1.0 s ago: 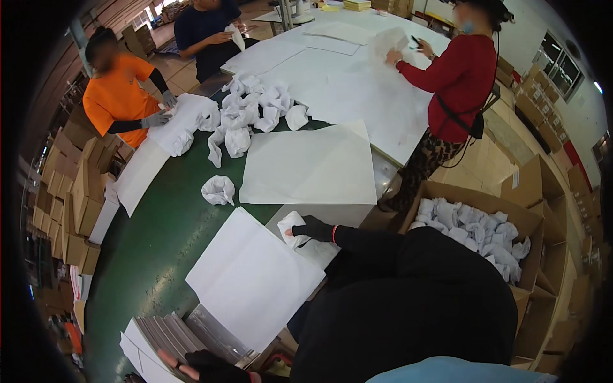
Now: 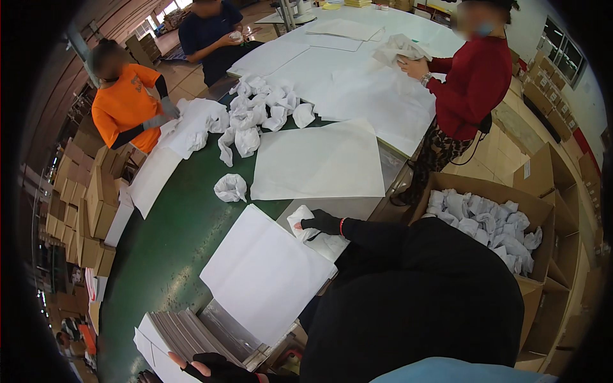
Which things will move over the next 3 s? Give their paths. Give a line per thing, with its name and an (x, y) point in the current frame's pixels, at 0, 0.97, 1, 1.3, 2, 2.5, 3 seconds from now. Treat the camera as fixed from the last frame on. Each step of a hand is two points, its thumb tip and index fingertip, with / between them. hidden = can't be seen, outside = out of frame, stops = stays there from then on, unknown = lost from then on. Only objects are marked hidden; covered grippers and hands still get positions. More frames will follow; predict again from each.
crumpled white paper wad: (303, 223) (303, 222) (303, 222) (301, 222) (298, 302) (392, 152) (341, 154)
left hand: (191, 364)/(172, 354) (207, 344)/(194, 333) (208, 347)/(194, 337) outside (305, 307)/(274, 290) (277, 282)/(254, 279) (276, 292)/(255, 286)
right hand: (297, 226)/(301, 227) (298, 224)/(301, 227) (298, 224)/(302, 227) (298, 225)/(297, 224) (322, 313)/(297, 299) (389, 166)/(388, 155) (339, 163)/(337, 158)

